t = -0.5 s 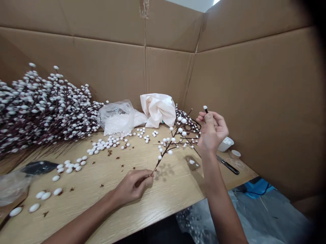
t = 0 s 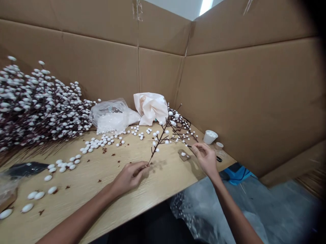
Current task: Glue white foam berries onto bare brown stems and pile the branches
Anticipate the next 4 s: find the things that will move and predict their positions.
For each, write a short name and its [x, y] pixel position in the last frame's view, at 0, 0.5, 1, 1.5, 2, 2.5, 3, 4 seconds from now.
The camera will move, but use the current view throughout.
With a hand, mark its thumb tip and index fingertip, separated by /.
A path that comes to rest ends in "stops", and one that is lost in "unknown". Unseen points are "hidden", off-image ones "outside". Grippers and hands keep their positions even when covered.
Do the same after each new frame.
brown stem with white berries: [161, 138] [161, 137] [152, 127] [133, 125] [120, 124] [122, 118] [112, 113] [64, 30]
short black glue applicator stick: [189, 146] [192, 157] [191, 158] [191, 162] stops
left hand: [144, 170]/[150, 167] [144, 170]/[151, 166] [147, 167]/[149, 165] [141, 161]/[142, 160] [135, 157]/[136, 159] [122, 146]/[126, 148] [123, 136]/[126, 139] [96, 84]/[100, 93]
right hand: [193, 146]/[192, 147] [196, 157]/[194, 157] [195, 158]/[194, 157] [147, 151]/[145, 146] [122, 146]/[123, 143] [127, 141]/[137, 136] [120, 141]/[133, 137] [113, 147]/[114, 146]

